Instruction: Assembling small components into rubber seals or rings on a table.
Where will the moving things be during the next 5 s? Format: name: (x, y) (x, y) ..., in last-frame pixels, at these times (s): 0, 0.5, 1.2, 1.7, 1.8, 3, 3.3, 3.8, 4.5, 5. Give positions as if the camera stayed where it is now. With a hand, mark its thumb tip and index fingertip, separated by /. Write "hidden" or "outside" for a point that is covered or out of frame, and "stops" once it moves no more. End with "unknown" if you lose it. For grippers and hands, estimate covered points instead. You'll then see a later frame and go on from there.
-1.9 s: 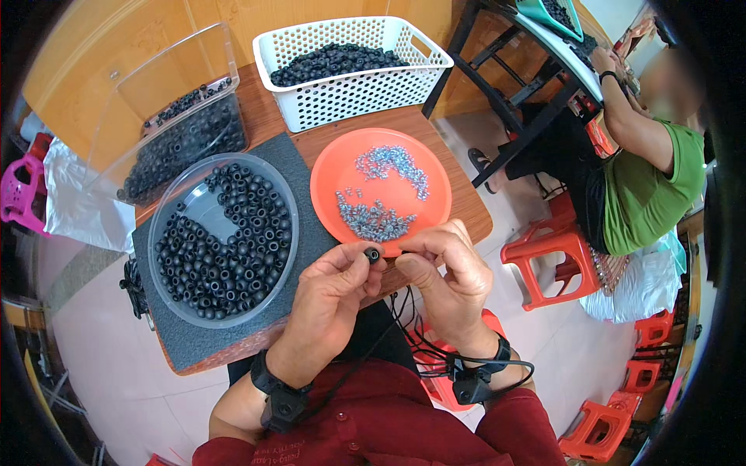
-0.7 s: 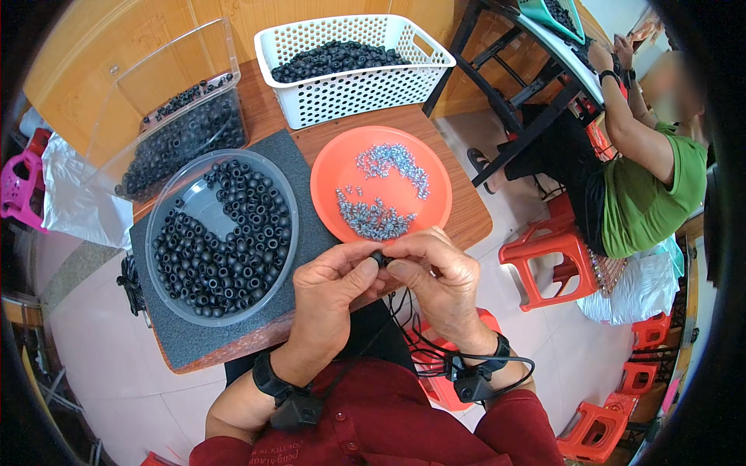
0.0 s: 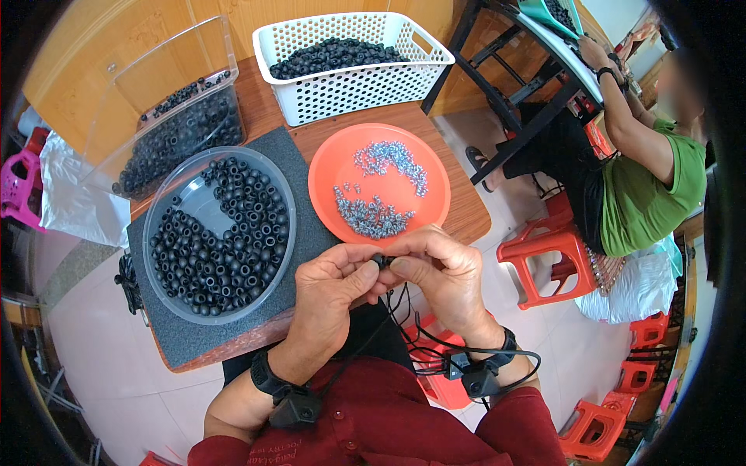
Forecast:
black rubber ring: (380, 260) (383, 261) (386, 263) (388, 271) (388, 271) (391, 276) (391, 278) (384, 287) (389, 220) hidden
left hand: (374, 263)/(379, 250) (379, 266)/(382, 252) (381, 267)/(386, 253) (384, 274)/(390, 257) (385, 274)/(391, 258) (380, 271)/(392, 267) (381, 279)/(397, 278) (386, 289)/(395, 283) (349, 285)/(366, 275) (185, 217)/(188, 204)
right hand: (396, 265)/(392, 252) (400, 263)/(394, 252) (401, 273)/(401, 259) (404, 277)/(399, 258) (405, 277)/(399, 258) (391, 295)/(397, 260) (398, 289)/(405, 256) (392, 301)/(399, 268) (393, 229)/(395, 202) (376, 84)/(378, 61)

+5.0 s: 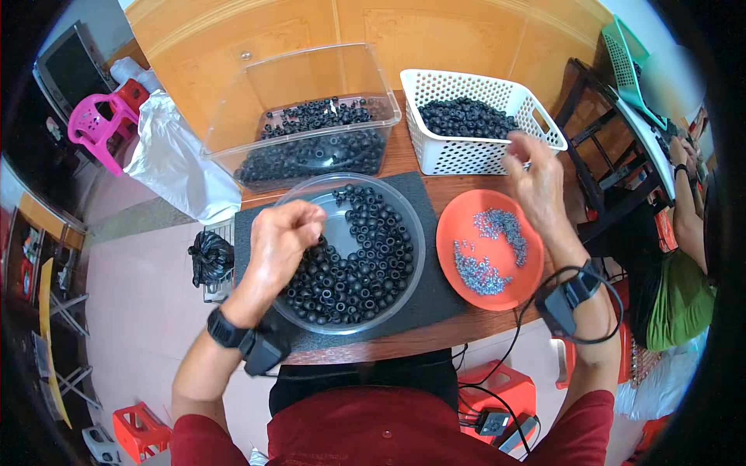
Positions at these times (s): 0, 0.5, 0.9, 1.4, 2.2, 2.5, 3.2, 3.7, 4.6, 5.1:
black rubber ring: hidden hidden hidden hidden hidden hidden (359, 220) (408, 297) (447, 323) (449, 337)
left hand: (317, 227)/(321, 216) (332, 212)/(339, 190) (334, 214)/(342, 200) (351, 212)/(351, 201) (346, 209)/(341, 203) (336, 200)/(334, 198) (354, 215)/(360, 213) (406, 300)/(405, 280) (443, 332)/(447, 315) (451, 344)/(451, 332)
right hand: (511, 160)/(516, 139) (501, 244)/(502, 239) (503, 260)/(503, 253) (511, 272)/(514, 265) (523, 281)/(527, 275) (522, 278)/(525, 272) (491, 276)/(494, 268) (420, 309)/(424, 293) (461, 325)/(458, 317) (504, 255)/(499, 247)

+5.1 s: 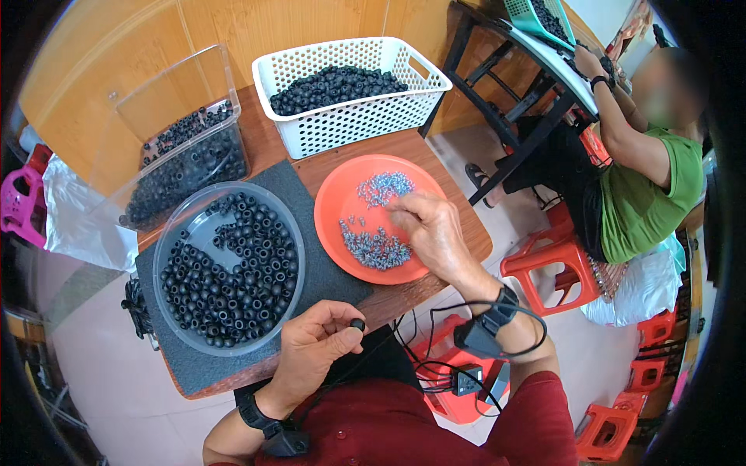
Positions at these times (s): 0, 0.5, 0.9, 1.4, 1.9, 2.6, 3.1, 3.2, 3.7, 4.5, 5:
black rubber ring: (357, 325) (360, 328) (359, 327) (359, 326) (358, 324) (362, 309) (365, 241) (374, 239) (379, 223) (384, 213) (379, 221)
small silver spring: hidden hidden hidden hidden hidden (388, 216) (388, 240) (389, 244) (392, 236) (397, 225) (399, 228)
left hand: (360, 332)/(359, 319) (363, 333)/(362, 322) (361, 333)/(362, 320) (361, 331)/(362, 319) (360, 331)/(361, 319) (365, 317)/(362, 302) (373, 251)/(369, 237) (377, 247)/(372, 231) (382, 230)/(378, 221) (390, 215)/(386, 211) (373, 217)/(380, 213)
right hand: (398, 219)/(389, 212) (399, 210)/(387, 206) (387, 216)/(379, 211) (396, 213)/(387, 208) (383, 212)/(383, 209) (396, 222)/(406, 224) (394, 247)/(395, 241) (395, 250)/(394, 245) (397, 243)/(400, 243) (405, 234)/(406, 224) (407, 232)/(405, 220)

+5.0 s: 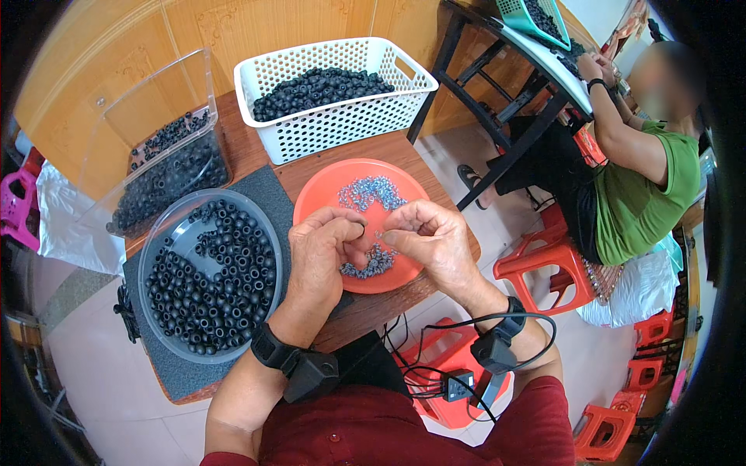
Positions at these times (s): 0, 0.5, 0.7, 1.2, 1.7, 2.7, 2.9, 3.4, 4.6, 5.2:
black rubber ring: (359, 228) (365, 234) (367, 237) (373, 243) (367, 252) (354, 272) (352, 281) (343, 325) (244, 356) (241, 346)
small silver spring: (380, 235) (385, 228) (385, 230) (385, 222) (386, 215) (367, 262) (362, 277) hidden hidden hidden
left hand: (353, 224)/(361, 220) (381, 234)/(384, 225) (385, 235)/(384, 229) (375, 225)/(380, 236) (365, 203)/(369, 214) (353, 274)/(357, 259) (351, 287)/(356, 269) (341, 331)/(347, 309) (240, 362)/(250, 344) (234, 351)/(244, 335)
right hand: (388, 239)/(386, 227) (397, 223)/(393, 216) (396, 224)/(393, 217) (396, 222)/(397, 212) (391, 220)/(394, 212) (369, 276)/(369, 268) (367, 281)/(369, 273) (352, 324)/(359, 312) (195, 226)/(198, 222) (209, 246)/(203, 236)

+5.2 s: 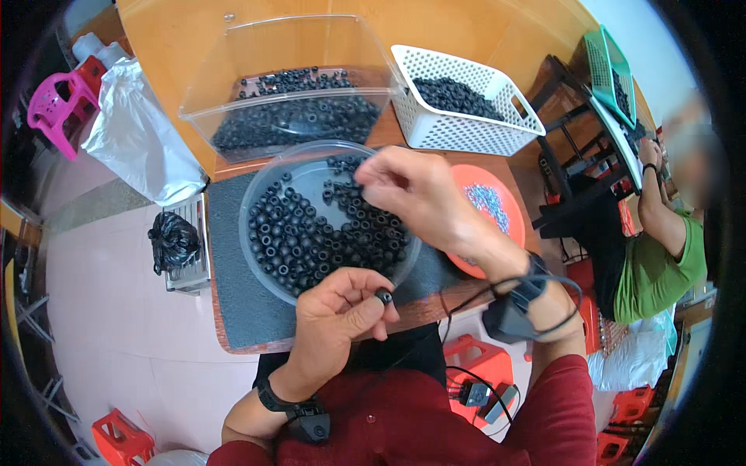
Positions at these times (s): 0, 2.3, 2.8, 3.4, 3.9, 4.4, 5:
black rubber ring: (384, 296) (478, 285) (480, 284) (487, 282) (486, 286) (485, 290) (480, 295)
left hand: (383, 298)/(385, 286) (476, 290)/(479, 277) (480, 285)/(480, 277) (481, 282)/(485, 280) (483, 278)/(487, 277) (484, 284)/(490, 296) (480, 291)/(483, 298)
right hand: (373, 194)/(367, 183) (492, 292)/(502, 281) (490, 291)/(498, 277) (486, 301)/(500, 274) (481, 296)/(498, 268) (481, 303)/(499, 273) (477, 311)/(493, 279)

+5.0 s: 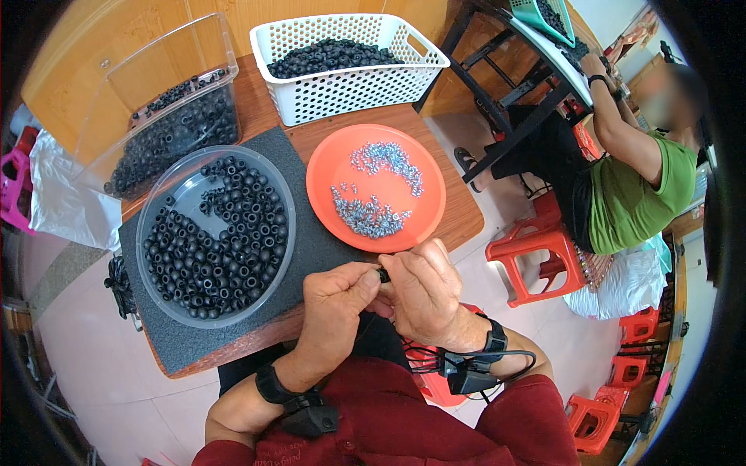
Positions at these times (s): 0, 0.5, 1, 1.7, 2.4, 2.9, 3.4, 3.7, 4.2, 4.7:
black rubber ring: hidden hidden hidden hidden hidden hidden (233, 244) (273, 264) (322, 265) (346, 260)
left hand: (379, 273)/(393, 277) (379, 276)/(392, 274) (384, 276)/(394, 276) (330, 292)/(346, 282) (204, 210)/(202, 199) (210, 214)/(207, 204) (236, 249)/(233, 232) (273, 273)/(270, 249) (321, 267)/(326, 254) (337, 257)/(355, 259)
right hand: (388, 293)/(390, 256) (387, 292)/(389, 258) (400, 295)/(399, 263) (398, 48)/(402, 29) (312, 179)/(310, 172) (327, 208)/(323, 200) (283, 248)/(278, 224) (285, 281)/(286, 252) (355, 281)/(360, 271) (374, 271)/(369, 261)

